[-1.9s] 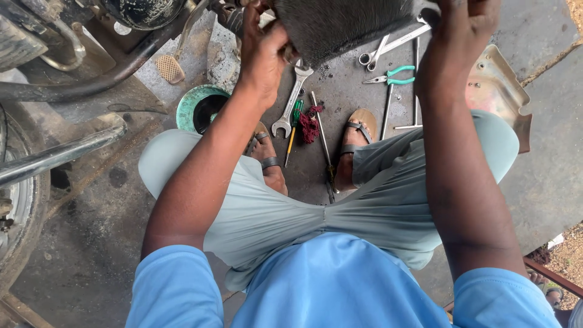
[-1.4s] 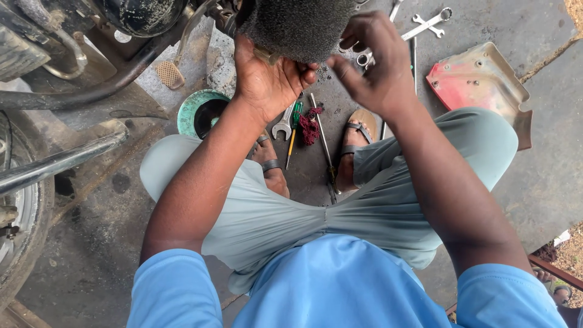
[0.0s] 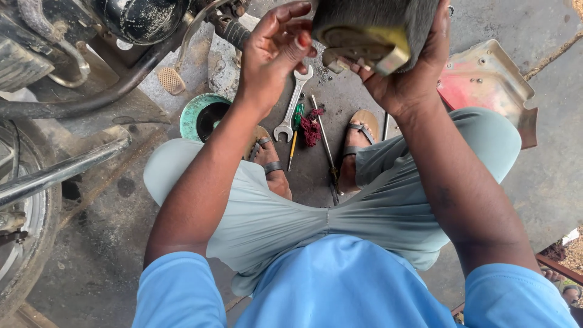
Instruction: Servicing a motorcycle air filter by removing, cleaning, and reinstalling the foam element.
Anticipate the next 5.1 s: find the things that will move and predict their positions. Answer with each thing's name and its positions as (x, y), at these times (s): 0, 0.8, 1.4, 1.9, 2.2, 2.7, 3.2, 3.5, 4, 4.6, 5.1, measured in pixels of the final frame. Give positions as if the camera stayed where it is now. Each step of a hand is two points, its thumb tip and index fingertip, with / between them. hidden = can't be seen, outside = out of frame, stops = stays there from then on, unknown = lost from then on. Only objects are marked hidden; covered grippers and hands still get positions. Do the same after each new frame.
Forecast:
cylindrical air filter with black foam sleeve: (373, 27) (373, 32) (343, 33) (315, 41) (321, 43) (330, 48) (333, 46) (325, 51) (347, 41) (324, 53) (323, 55)
left hand: (307, 38)/(310, 12) (321, 67)/(317, 71) (322, 97)/(303, 1) (310, 83)/(281, 6) (313, 81)/outside (322, 93)/(291, 10) (320, 83)/(295, 6) (320, 88)/(297, 10) (318, 93)/(306, 5) (316, 56)/(302, 15) (316, 61)/(302, 17)
right hand: (456, 13)/(374, 7) (420, 16)/(366, 15) (331, 87)/outside (342, 75)/(375, 7) (344, 66)/(387, 9) (382, 63)/outside (423, 28)/(398, 15) (388, 43)/(355, 10) (377, 32)/(363, 11) (354, 51)/(342, 15) (362, 43)/(344, 18)

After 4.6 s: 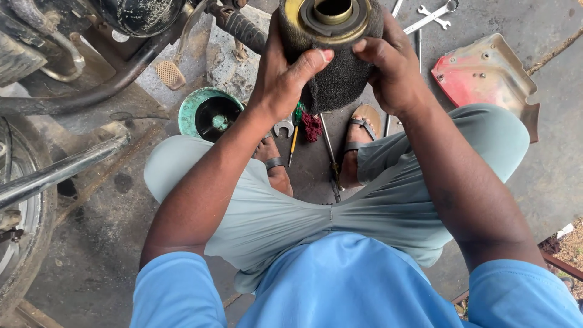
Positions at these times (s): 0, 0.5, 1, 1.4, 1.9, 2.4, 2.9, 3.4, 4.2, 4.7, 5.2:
cylindrical air filter with black foam sleeve: (331, 49) (329, 51) (335, 52) (349, 58) (343, 50) (339, 56) (333, 56) (336, 54) (339, 58) (347, 56) (353, 56)
left hand: (323, 53)/(308, 9) (323, 57)/(307, 10) (329, 59)/(307, 10) (308, 64)/(323, 18) (307, 38)/(312, 31) (327, 62)/(319, 20) (325, 55)/(323, 23) (312, 39)/(320, 29) (312, 51)/(316, 25) (303, 47)/(312, 17) (320, 53)/(296, 15)
right hand: (362, 47)/(349, 9) (371, 39)/(352, 11) (339, 90)/outside (379, 68)/(364, 9) (352, 53)/outside (361, 54)/outside (371, 39)/outside (365, 23)/outside (341, 74)/(368, 2) (352, 72)/(378, 1) (374, 61)/outside

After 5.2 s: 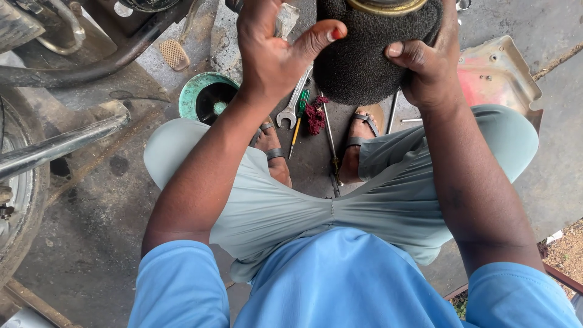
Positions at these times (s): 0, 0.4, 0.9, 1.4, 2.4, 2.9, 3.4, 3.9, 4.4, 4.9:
cylindrical air filter with black foam sleeve: (372, 46) (376, 47) (369, 47) (368, 47) (369, 46) (376, 34) (333, 35) (343, 47) (328, 38) (331, 48)
left hand: (340, 38)/outside (351, 45)/(340, 6) (314, 35)/outside (307, 48)/outside (310, 41)/outside (318, 22)/(325, 16) outside/(318, 3) (249, 13)/(321, 7) (312, 40)/outside (323, 63)/outside
right hand: (394, 52)/outside (400, 53)/outside (395, 56)/outside (390, 58)/outside (388, 63)/outside outside (377, 66)/outside (383, 80)/outside (372, 39)/(397, 8) (354, 66)/(371, 27)

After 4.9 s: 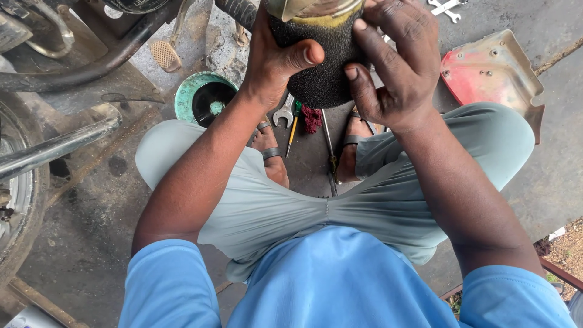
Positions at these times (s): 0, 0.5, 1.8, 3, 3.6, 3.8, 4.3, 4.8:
cylindrical air filter with black foam sleeve: (321, 47) (315, 44) (319, 47) (325, 54) (332, 59) (330, 60) (329, 64) (323, 61)
left hand: (314, 63)/outside (304, 30)/(287, 0) (314, 36)/(301, 9) (316, 53)/(311, 20) (311, 67)/(313, 23) (312, 69)/(314, 23) (303, 79)/(310, 26) (303, 64)/(301, 19)
right hand: (344, 64)/(359, 25) (349, 60)/(354, 29) (345, 59)/(380, 5) (363, 56)/(402, 3) (409, 23)/(401, 11) (394, 39)/(379, 19) (389, 65)/outside (385, 42)/(408, 10)

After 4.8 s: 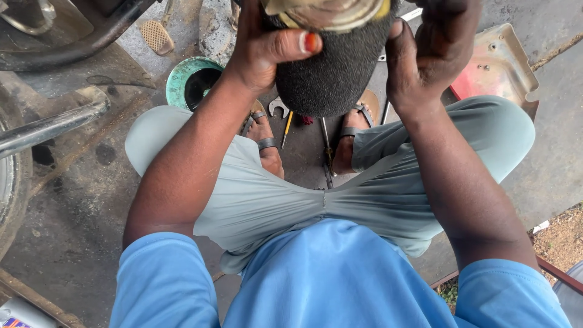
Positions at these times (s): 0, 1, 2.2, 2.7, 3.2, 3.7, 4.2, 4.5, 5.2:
cylindrical air filter with black foam sleeve: (330, 49) (322, 50) (329, 50) (326, 49) (321, 47) (321, 47) (321, 47) (317, 48) (327, 53)
left hand: (310, 51)/(308, 2) (301, 44)/outside (316, 45)/(319, 6) (315, 38)/(315, 8) (319, 33)/(318, 17) (322, 33)/(322, 17) (322, 26)/(321, 21) (325, 34)/(324, 23) (290, 63)/outside
right hand: (397, 31)/outside (386, 33)/(388, 17) (391, 38)/(382, 24) (394, 38)/(395, 16) (376, 34)/(368, 11) (379, 32)/(361, 15) (381, 40)/(370, 14) (374, 40)/(347, 16) (419, 6)/(408, 1)

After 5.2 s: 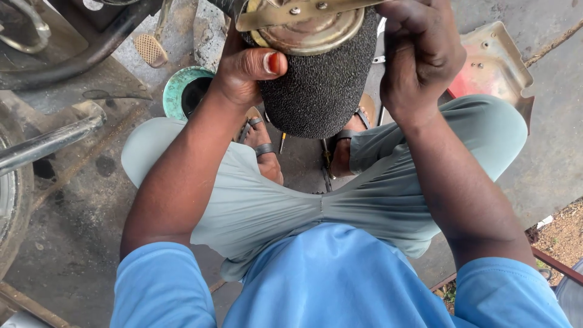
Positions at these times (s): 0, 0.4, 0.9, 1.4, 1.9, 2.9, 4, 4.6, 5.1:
cylindrical air filter with black foam sleeve: (313, 60) (307, 59) (313, 63) (308, 63) (305, 62) (318, 62) (339, 44) (335, 48) (337, 50)
left hand: (277, 71)/(287, 4) (273, 68)/(284, 12) (277, 77)/(288, 16) (261, 71)/(269, 9) (264, 69)/(280, 9) (279, 66)/(288, 50) (323, 33)/outside (324, 29)/(323, 2) (326, 31)/(328, 9)
right hand: (399, 12)/(387, 7) (380, 23)/(370, 12) (386, 22)/(376, 21) (398, 32)/(399, 13) (388, 30)/(376, 13) (392, 33)/outside (382, 30)/outside (373, 27)/outside (377, 21)/outside

